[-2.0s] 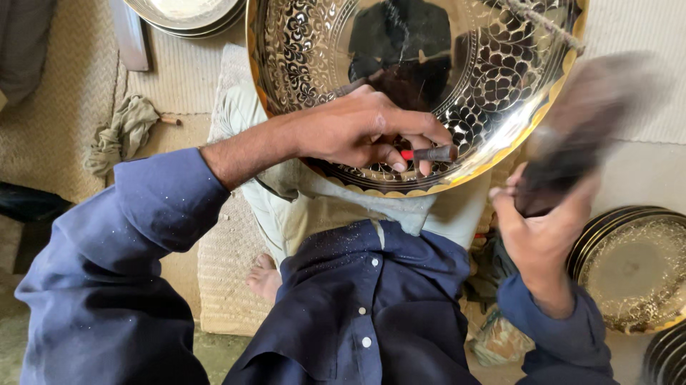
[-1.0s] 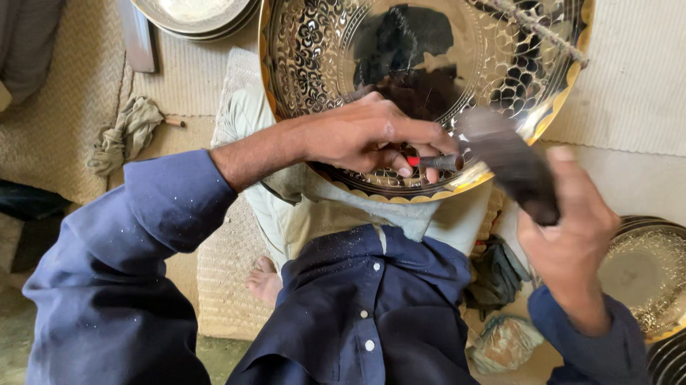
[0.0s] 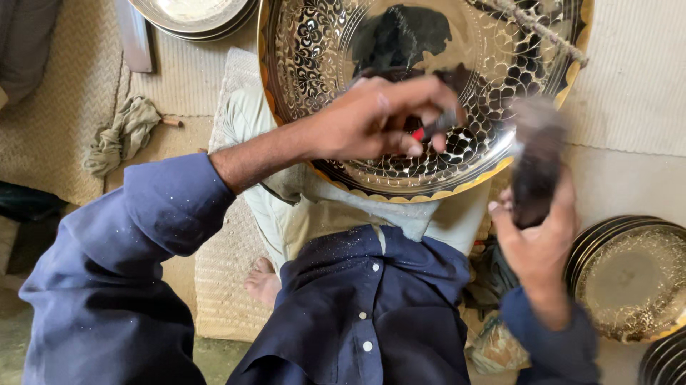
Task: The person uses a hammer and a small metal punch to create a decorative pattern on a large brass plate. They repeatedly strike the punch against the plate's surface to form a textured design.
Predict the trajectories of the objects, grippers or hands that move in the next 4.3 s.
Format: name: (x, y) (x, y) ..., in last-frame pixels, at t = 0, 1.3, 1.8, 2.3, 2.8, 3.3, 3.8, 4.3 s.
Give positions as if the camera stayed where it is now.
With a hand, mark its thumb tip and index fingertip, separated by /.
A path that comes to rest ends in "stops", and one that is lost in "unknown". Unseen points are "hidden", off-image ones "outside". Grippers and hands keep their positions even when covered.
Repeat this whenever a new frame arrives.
dark wooden mallet: (537, 160) (509, 154) (591, 146) (554, 170) (569, 163) (532, 168) (517, 147) (591, 132)
small metal punch with red band: (436, 126) (434, 153) (434, 153) (438, 155) (438, 148) stops
left hand: (421, 148)/(459, 114) (410, 164)/(459, 144) (405, 153)/(459, 145) (404, 151)/(466, 143) (419, 159)/(460, 132) (421, 160)/(462, 135) stops
right hand: (498, 201)/(557, 164) (498, 196)/(570, 154) (517, 195)/(569, 147) (522, 198)/(579, 150) (526, 193)/(588, 164) (520, 194)/(603, 173) (510, 191)/(593, 135) (522, 187)/(558, 144)

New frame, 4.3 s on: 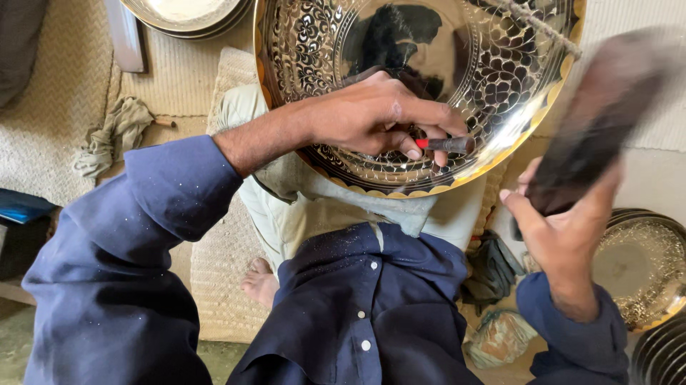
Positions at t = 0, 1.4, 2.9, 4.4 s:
dark wooden mallet: (592, 126) (559, 196) (507, 159) (574, 194)
small metal punch with red band: (444, 144) (454, 149) (445, 147) (421, 53)
left hand: (424, 158)/(469, 130) (433, 151)/(484, 134) (425, 155)/(468, 140) (422, 86)/(429, 35)
right hand: (523, 182)/(559, 139) (480, 205)/(564, 200) (528, 196)/(584, 156) (484, 204)/(547, 192)

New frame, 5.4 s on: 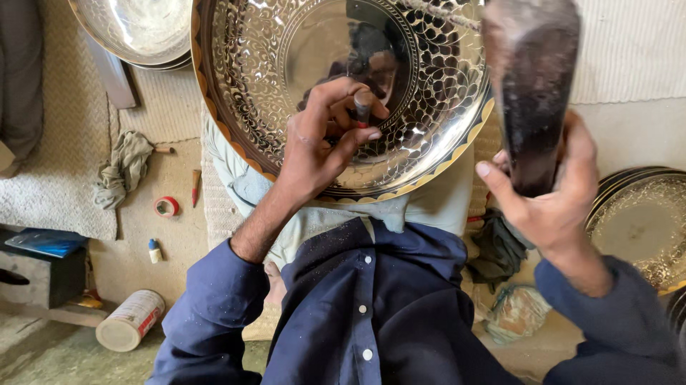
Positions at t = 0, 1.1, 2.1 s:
dark wooden mallet: (533, 91) (460, 66) (461, 71)
small metal punch with red band: (362, 109) (374, 115) (378, 115)
left hand: (374, 130)/(359, 87) (375, 134)/(374, 98) (374, 128)/(376, 100)
right hand: (489, 166)/(553, 109) (522, 120)/(468, 78) (503, 116)/(501, 50)

